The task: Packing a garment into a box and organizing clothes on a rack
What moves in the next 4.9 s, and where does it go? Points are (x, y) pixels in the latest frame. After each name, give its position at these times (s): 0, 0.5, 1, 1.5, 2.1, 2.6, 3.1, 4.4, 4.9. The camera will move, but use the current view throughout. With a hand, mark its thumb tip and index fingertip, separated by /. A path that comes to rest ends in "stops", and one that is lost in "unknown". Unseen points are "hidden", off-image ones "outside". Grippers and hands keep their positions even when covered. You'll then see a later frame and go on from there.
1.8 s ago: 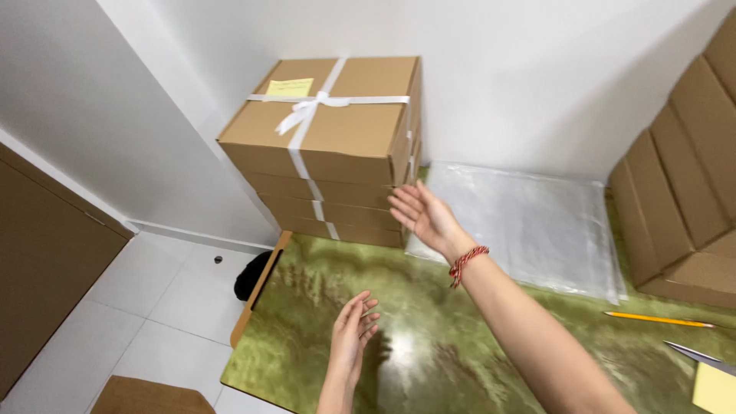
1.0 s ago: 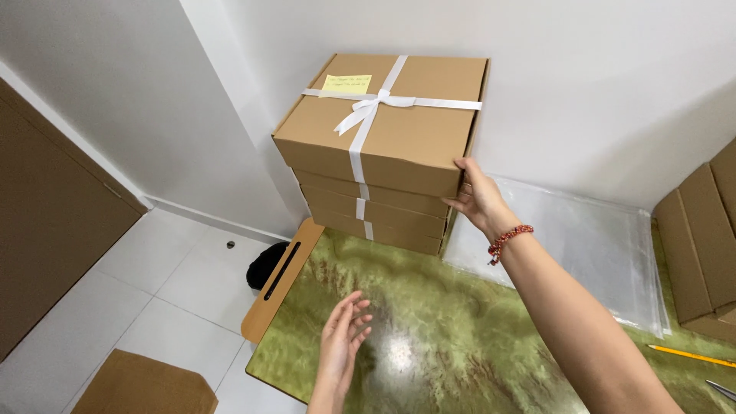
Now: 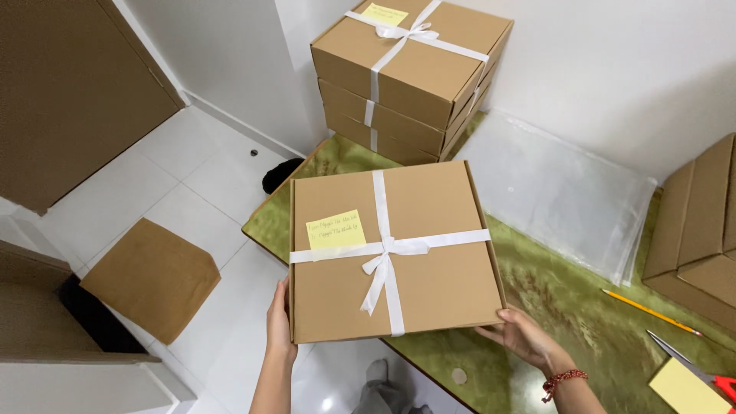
white ribbon: (386, 247) (386, 247) (389, 234) (393, 238) (384, 237) (387, 240) (388, 237) (447, 230) (447, 230)
yellow handwritten sticky note: (336, 233) (336, 233) (336, 233) (336, 233) (336, 233) (348, 219) (346, 209) outside outside
left hand: (281, 281)/(299, 271) (331, 256)/(315, 241) (382, 269)/(372, 270) (370, 266)/(363, 273) (292, 250)/(289, 256) (322, 225)/(312, 217) (329, 207)/(328, 208) outside outside
right hand: (498, 312)/(481, 304) (486, 298)/(485, 296) (414, 245)/(426, 240) (428, 245)/(432, 247) (520, 246)/(521, 251) (440, 237)/(440, 237) (410, 229)/(408, 230) outside outside

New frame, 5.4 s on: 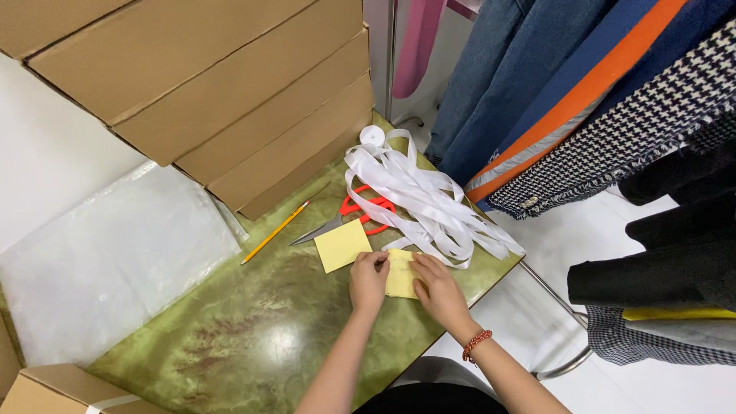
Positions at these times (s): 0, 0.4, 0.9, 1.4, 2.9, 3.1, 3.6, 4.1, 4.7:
brown cardboard mailer box: (67, 396) (67, 396) (67, 396) (67, 396) (67, 396) (67, 396) (67, 396) (67, 396) outside
white ribbon: (106, 405) (106, 405) (106, 405) (106, 405) outside outside outside outside outside
left hand: (386, 263)/(387, 256) (403, 282)/(401, 256) (368, 329)/(365, 292) outside outside outside outside outside outside
right hand: (416, 282)/(409, 265) (413, 285)/(410, 257) (369, 301)/(351, 275) outside outside outside outside outside outside

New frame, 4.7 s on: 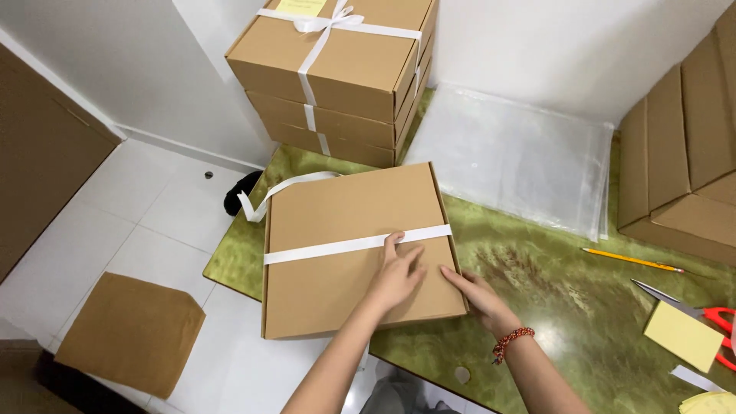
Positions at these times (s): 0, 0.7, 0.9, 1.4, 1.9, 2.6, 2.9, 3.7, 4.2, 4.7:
brown cardboard mailer box: (359, 251) (391, 268) (392, 290) (436, 280) (477, 242) (380, 258) (360, 322) stops
white ribbon: (374, 243) (379, 206) (415, 171) (336, 209) (301, 263) (214, 357) outside outside outside outside
left hand: (423, 270)/(420, 251) (399, 216)/(395, 209) (424, 182)/(427, 161) (328, 158)/(324, 159) (215, 196)/(224, 187) (146, 287)/(166, 256) outside/(186, 373) outside/(138, 374) outside/(106, 319) (269, 413)/(282, 392)
right hand: (435, 265)/(447, 273) (483, 275)/(480, 270) (496, 287)/(493, 283) (551, 300)/(534, 297) (579, 275)/(566, 277) (469, 257)/(470, 251) (444, 277)/(449, 248) outside/(272, 349) outside (246, 401)/(236, 386)

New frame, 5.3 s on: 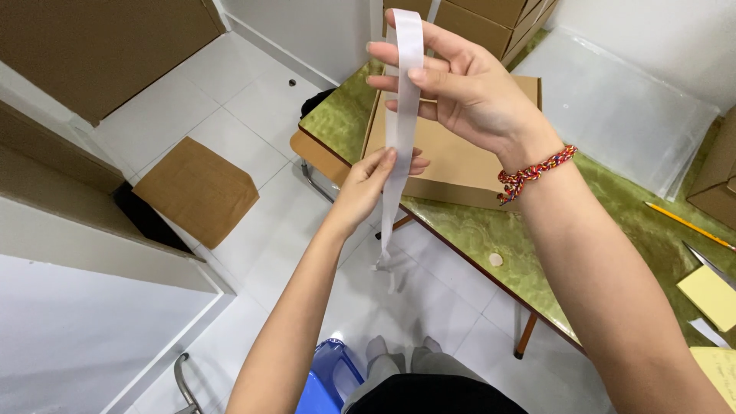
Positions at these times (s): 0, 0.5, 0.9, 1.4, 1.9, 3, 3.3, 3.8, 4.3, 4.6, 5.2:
white ribbon: (405, 115) (410, 123) (406, 128) (409, 194) (400, 178) (460, 206) (456, 184) (449, 175) (452, 152) (473, 150) (471, 160)
left hand: (395, 150)/(419, 154) (396, 165)/(415, 170) (390, 161)/(418, 180) (424, 195)/(441, 205) (420, 99)/(444, 101) (391, 200)/(408, 217) (457, 209)/(455, 192) (452, 194)/(452, 194) (440, 219)/(440, 219) (429, 243)/(429, 241) (390, 279)/(390, 268)
right hand: (409, 76)/(390, 21) (415, 51)/(388, 33) (411, 47)/(380, 38) (440, 141)/(428, 135) (403, 209)/(379, 216) (461, 158)/(440, 165) (466, 143)/(441, 144) (456, 129)/(434, 124) (486, 88)/(464, 82) (501, 73)/(482, 68) (508, 77)/(485, 73)

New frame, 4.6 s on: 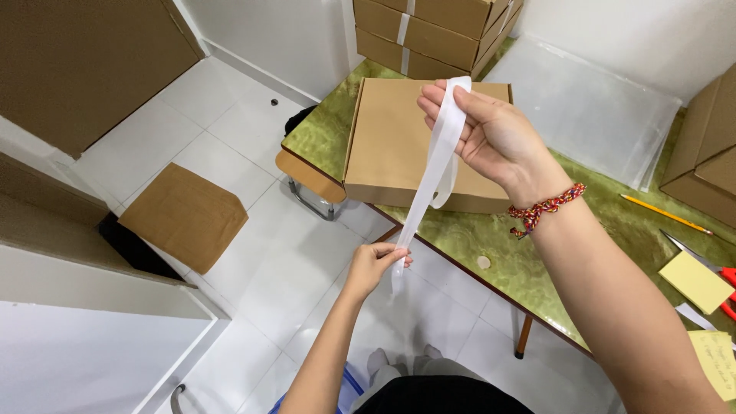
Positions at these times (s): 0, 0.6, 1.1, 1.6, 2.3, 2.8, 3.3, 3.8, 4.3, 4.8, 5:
white ribbon: (439, 161) (440, 170) (424, 180) (439, 185) (472, 198) (554, 247) (670, 318) outside outside outside outside
left hand: (409, 254)/(410, 251) (375, 292)/(375, 281) (439, 210)/(444, 205) (429, 244)/(438, 258) (449, 278)/(454, 288) (486, 285)/(484, 276) (668, 289)/(670, 305) outside outside outside/(728, 313) (722, 331)/(719, 337)
right hand: (453, 90)/(436, 85) (459, 93)/(439, 90) (440, 129)/(418, 125) (464, 118)/(444, 106) (521, 126)/(492, 118) (617, 183)/(582, 195) outside outside outside outside outside

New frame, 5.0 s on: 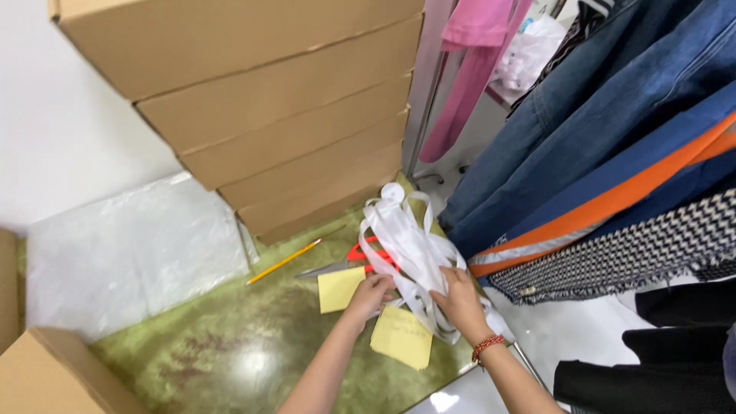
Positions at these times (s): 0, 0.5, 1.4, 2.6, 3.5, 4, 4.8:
brown cardboard mailer box: (57, 380) (57, 380) outside outside outside outside outside
left hand: (390, 283)/(396, 281) (330, 343)/(324, 328) outside outside outside outside outside
right hand: (430, 292)/(441, 265) (453, 299)/(458, 278) outside/(162, 381) outside outside/(148, 404) outside outside

